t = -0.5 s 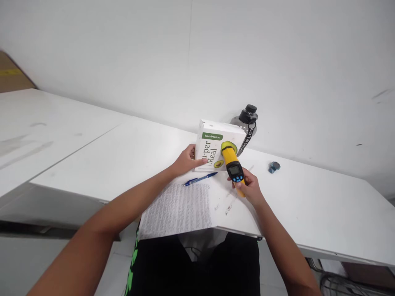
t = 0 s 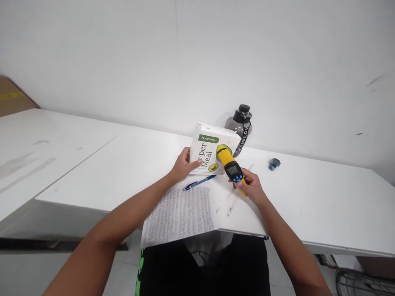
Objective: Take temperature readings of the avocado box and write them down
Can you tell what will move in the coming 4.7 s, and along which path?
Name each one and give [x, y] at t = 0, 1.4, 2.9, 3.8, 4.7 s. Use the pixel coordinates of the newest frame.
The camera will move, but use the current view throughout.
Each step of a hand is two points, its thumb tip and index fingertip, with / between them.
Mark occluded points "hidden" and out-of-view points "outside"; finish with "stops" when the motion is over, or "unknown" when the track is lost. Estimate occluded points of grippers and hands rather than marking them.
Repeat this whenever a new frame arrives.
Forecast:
white avocado meal box: [212, 150] [211, 149] [192, 136] [192, 136] [197, 136]
yellow infrared thermometer: [231, 167] [231, 168] [262, 158] [244, 162] [237, 167]
left hand: [203, 160]/[196, 152] [202, 160]/[195, 152] [195, 153]/[180, 149] stops
right hand: [233, 183]/[230, 173] [232, 184]/[232, 177] [254, 165]/[249, 162] [237, 168]/[245, 161] [235, 174]/[242, 167]

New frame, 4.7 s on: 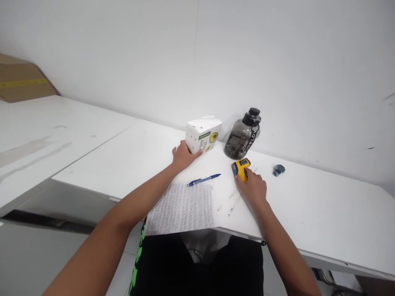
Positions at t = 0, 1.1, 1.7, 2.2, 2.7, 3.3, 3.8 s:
blue pen: [204, 179] [205, 187] [231, 190] [229, 182] stops
right hand: [238, 176]/[245, 170] [217, 187]/[213, 181] [215, 182]/[215, 181] [213, 186]/[216, 188] stops

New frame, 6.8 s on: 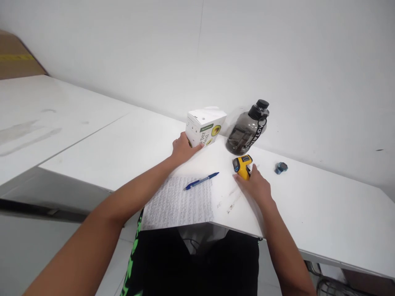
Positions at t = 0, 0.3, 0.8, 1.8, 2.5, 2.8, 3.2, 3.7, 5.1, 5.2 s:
white avocado meal box: [206, 127] [206, 127] [204, 127] [221, 143] [223, 143] [224, 143] [224, 142] [224, 142] [203, 128] [204, 128]
yellow infrared thermometer: [243, 167] [236, 168] [248, 166] [244, 167] [240, 170] [238, 171] [237, 171] [238, 172] [262, 159] [261, 159]
left hand: [203, 145]/[190, 137] [203, 145]/[190, 137] [203, 144]/[189, 137] [208, 150]/[202, 137] [209, 155]/[203, 137] [209, 155]/[202, 137] [208, 156]/[202, 137] [208, 158]/[202, 137] [201, 140]/[189, 132] [202, 143]/[190, 133]
right hand: [237, 173]/[252, 165] [233, 176]/[237, 169] [238, 175]/[240, 169] [232, 175]/[236, 174] [232, 181]/[234, 175] [232, 183]/[233, 175] [231, 183]/[234, 175] [230, 183]/[234, 175] [250, 163]/[253, 161] [250, 162]/[253, 161]

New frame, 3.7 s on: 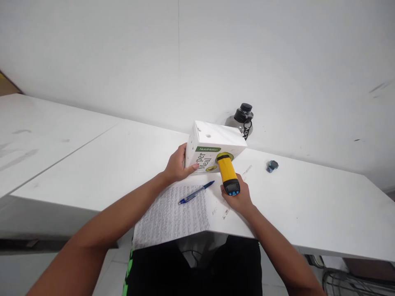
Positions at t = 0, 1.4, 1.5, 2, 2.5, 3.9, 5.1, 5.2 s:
white avocado meal box: [214, 147] [192, 135] [193, 135] [193, 135] [193, 136] [198, 136] stops
yellow infrared thermometer: [229, 176] [251, 160] [250, 160] [251, 160] [245, 160] [229, 172] stops
blue pen: [196, 192] [196, 192] [196, 192] [196, 192] [196, 192] [232, 194] [224, 186] [224, 186]
left hand: [198, 165]/[191, 144] [191, 147]/[178, 140] [193, 150]/[180, 141] [193, 151]/[180, 142] [193, 152]/[180, 142] [195, 153]/[182, 142] stops
right hand: [223, 188]/[226, 179] [241, 165]/[244, 163] [241, 165]/[244, 162] [239, 164]/[243, 162] [236, 168]/[242, 158] [213, 183]/[212, 186] [207, 188]/[210, 192] [207, 190]/[209, 193]

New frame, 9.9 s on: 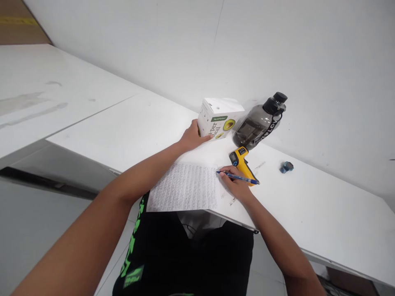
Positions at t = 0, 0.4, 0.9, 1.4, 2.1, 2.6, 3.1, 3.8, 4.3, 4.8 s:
white avocado meal box: [220, 118] [220, 119] [220, 118] [218, 120] [218, 120] [218, 120] [218, 120] [232, 131] [234, 132] [224, 125]
yellow infrared thermometer: [242, 163] [242, 163] [242, 163] [242, 163] [242, 163] [239, 160] [250, 160] [246, 160] [250, 161] [256, 161]
blue pen: [238, 178] [238, 178] [238, 178] [234, 184] [212, 162] [212, 167] stops
left hand: [213, 137]/[202, 124] [213, 138]/[202, 124] [213, 138]/[202, 124] [213, 137]/[201, 124] [212, 137]/[200, 123] [212, 137]/[200, 124] [212, 137]/[201, 124] [220, 141]/[211, 125] [221, 147]/[212, 127] [214, 138]/[203, 121]
right hand: [219, 173]/[219, 173] [219, 172]/[219, 173] [220, 172]/[219, 172] [228, 170]/[224, 163] [223, 169]/[221, 165] [234, 166]/[246, 159] [247, 164]/[242, 161] [236, 170]/[240, 167] [238, 169]/[242, 169] [242, 164]/[246, 166]

